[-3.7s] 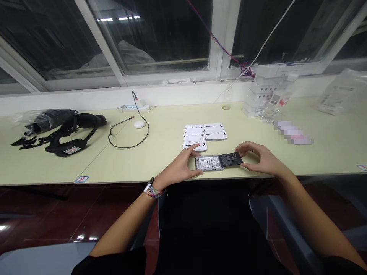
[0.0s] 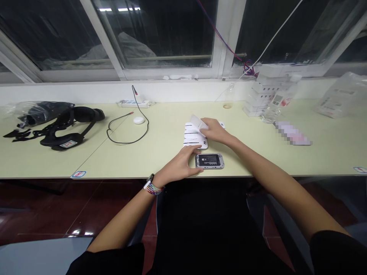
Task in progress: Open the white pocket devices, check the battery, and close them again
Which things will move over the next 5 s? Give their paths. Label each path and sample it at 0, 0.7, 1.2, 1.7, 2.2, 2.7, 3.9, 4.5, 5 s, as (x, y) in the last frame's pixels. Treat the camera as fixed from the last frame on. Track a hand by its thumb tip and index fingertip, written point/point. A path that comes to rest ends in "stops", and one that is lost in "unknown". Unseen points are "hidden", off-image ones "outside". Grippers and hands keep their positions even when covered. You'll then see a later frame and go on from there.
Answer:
white pocket device: (210, 161) (208, 160) (209, 162) (210, 162) (209, 163) (210, 164) (220, 156) (215, 122) (214, 119)
black battery: (209, 160) (203, 156) hidden hidden hidden hidden hidden hidden hidden
white back cover with blue label: (199, 125) (208, 163) (210, 162) (209, 161) (209, 161) (210, 162) hidden hidden hidden
left hand: (203, 169)/(204, 145) (200, 170)/(203, 142) (202, 169)/(204, 145) (203, 170)/(205, 146) (203, 168)/(207, 158) (201, 167)/(210, 156) (202, 161)/(207, 148) (199, 162)/(205, 153) (199, 159)/(206, 151)
right hand: (202, 130)/(195, 124) (216, 163)/(205, 151) (220, 160)/(205, 154) (211, 168)/(207, 159) (212, 169)/(207, 160) (221, 168)/(212, 143) (223, 157)/(218, 149) (216, 125)/(213, 121) (216, 121)/(210, 119)

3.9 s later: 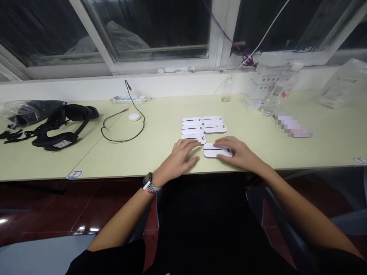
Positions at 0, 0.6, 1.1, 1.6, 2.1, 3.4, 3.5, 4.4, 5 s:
white pocket device: (218, 150) (213, 116) (211, 113) (211, 114) (211, 117) stops
white pocket device: (214, 128) (214, 128) (214, 128) (214, 130) (216, 136) (215, 139) stops
white pocket device: (212, 120) (212, 120) (212, 120) (212, 121) (212, 126) (210, 129) (210, 129) (210, 129) (214, 128)
left hand: (200, 157)/(205, 143) (197, 157)/(203, 148) (197, 155)/(204, 147) (201, 124)/(199, 117) (199, 125)/(199, 122) (200, 125)/(202, 121) (200, 125)/(202, 121) (199, 125)/(201, 121) (198, 121)/(201, 122)
right hand: (221, 152)/(216, 144) (214, 119)/(211, 116) (214, 115)/(208, 113) (208, 119)/(206, 116) (209, 124)/(207, 120) (209, 126)/(207, 122) (209, 126)/(207, 122) (209, 127)/(207, 124) (215, 123)/(212, 119)

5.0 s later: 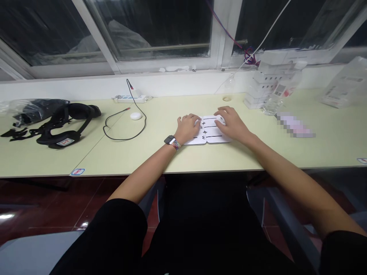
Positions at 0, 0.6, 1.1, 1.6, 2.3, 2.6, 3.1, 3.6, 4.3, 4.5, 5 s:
white pocket device: (217, 139) (222, 149) (213, 159) (211, 159) (207, 159) (207, 159) (209, 159) stops
white back cover with blue label: hidden hidden (212, 157) (210, 157) (207, 157) (206, 157) (209, 158) (210, 158) (210, 158) (208, 156) (242, 135)
left hand: (199, 121)/(201, 122) (214, 151)/(218, 143) (211, 167)/(215, 149) (210, 167)/(213, 146) (208, 167)/(212, 145) (209, 166)/(214, 145) (208, 167)/(212, 144) (208, 167)/(212, 146) (210, 168)/(212, 148) (210, 169)/(212, 147) (209, 168)/(209, 141)
right hand: (216, 122)/(213, 119) (227, 153)/(220, 147) (221, 154)/(216, 150) (227, 164)/(221, 163) (227, 162)/(219, 167) (228, 161)/(219, 167) (219, 168)/(209, 157) (219, 166)/(211, 157) (219, 166)/(209, 156) (221, 164)/(214, 157) (249, 134)/(255, 141)

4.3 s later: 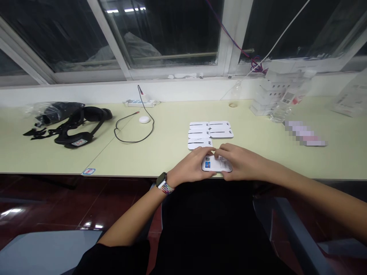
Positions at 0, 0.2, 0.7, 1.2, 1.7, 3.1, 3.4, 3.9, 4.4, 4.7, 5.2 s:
white back cover with blue label: (217, 163) (215, 161) (249, 141) (246, 136) (246, 139) stops
black battery: hidden hidden (215, 161) (215, 161) (212, 161) (213, 160) (213, 160) (224, 156) (237, 156) stops
left hand: (215, 173)/(218, 153) (215, 173)/(217, 151) (214, 172)/(215, 145) (210, 172)/(208, 146) (209, 171)/(206, 144) (208, 170)/(205, 154) (209, 171)/(207, 155) (208, 172)/(208, 155) stops
right hand: (225, 171)/(215, 160) (226, 170)/(220, 162) (255, 139)/(262, 147) (243, 144)/(252, 148) (209, 166)/(210, 165) (211, 157)/(208, 159) (208, 168)/(203, 162) (227, 158)/(225, 151) (246, 160)/(247, 152) stops

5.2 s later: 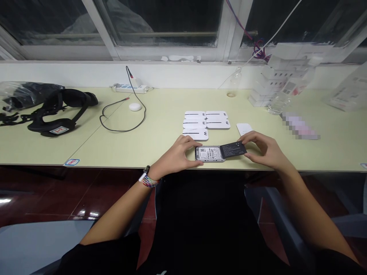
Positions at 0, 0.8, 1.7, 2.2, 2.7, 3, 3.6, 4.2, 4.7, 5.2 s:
black battery: (233, 150) (233, 150) (233, 150) (233, 150) (233, 149) (231, 148) (216, 146) (209, 150) (210, 150) (209, 153)
left hand: (203, 163)/(205, 146) (202, 163)/(204, 143) (202, 163)/(204, 141) (202, 163)/(204, 142) (202, 163)/(204, 142) (202, 163)/(204, 142) (203, 163)/(203, 144) (203, 162)/(203, 145) (203, 161)/(202, 139) (202, 162)/(202, 141)
right hand: (242, 154)/(243, 145) (242, 154)/(241, 144) (242, 154)/(240, 144) (242, 153)/(240, 144) (242, 152)/(239, 142) (238, 150)/(234, 140) (218, 150)/(208, 144) (206, 154)/(199, 151) (205, 168)/(194, 151) (241, 128)/(247, 121)

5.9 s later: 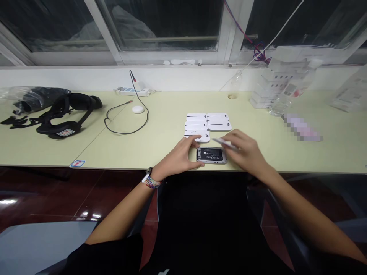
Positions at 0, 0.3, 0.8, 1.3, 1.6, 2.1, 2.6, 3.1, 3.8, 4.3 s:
white pocket device: (212, 156) (210, 157) (210, 157) (210, 154) (210, 153) (211, 151) (214, 138) (215, 111) stops
white back cover with blue label: (225, 144) (209, 155) (210, 155) (211, 152) hidden hidden hidden hidden hidden hidden
left hand: (203, 164)/(203, 138) (205, 164)/(204, 139) (203, 163)/(204, 150) (204, 158)/(204, 151) (200, 157)/(213, 146) (205, 158)/(207, 143) (200, 142)/(202, 131) (189, 148)/(201, 141) stops
right hand: (226, 144)/(220, 143) (207, 162)/(202, 151) (212, 164)/(207, 153) (224, 158)/(212, 143) (220, 158)/(227, 126) (223, 151)/(218, 145) (212, 144)/(205, 130) (213, 115)/(207, 109) (216, 109)/(210, 104) (213, 117)/(210, 114)

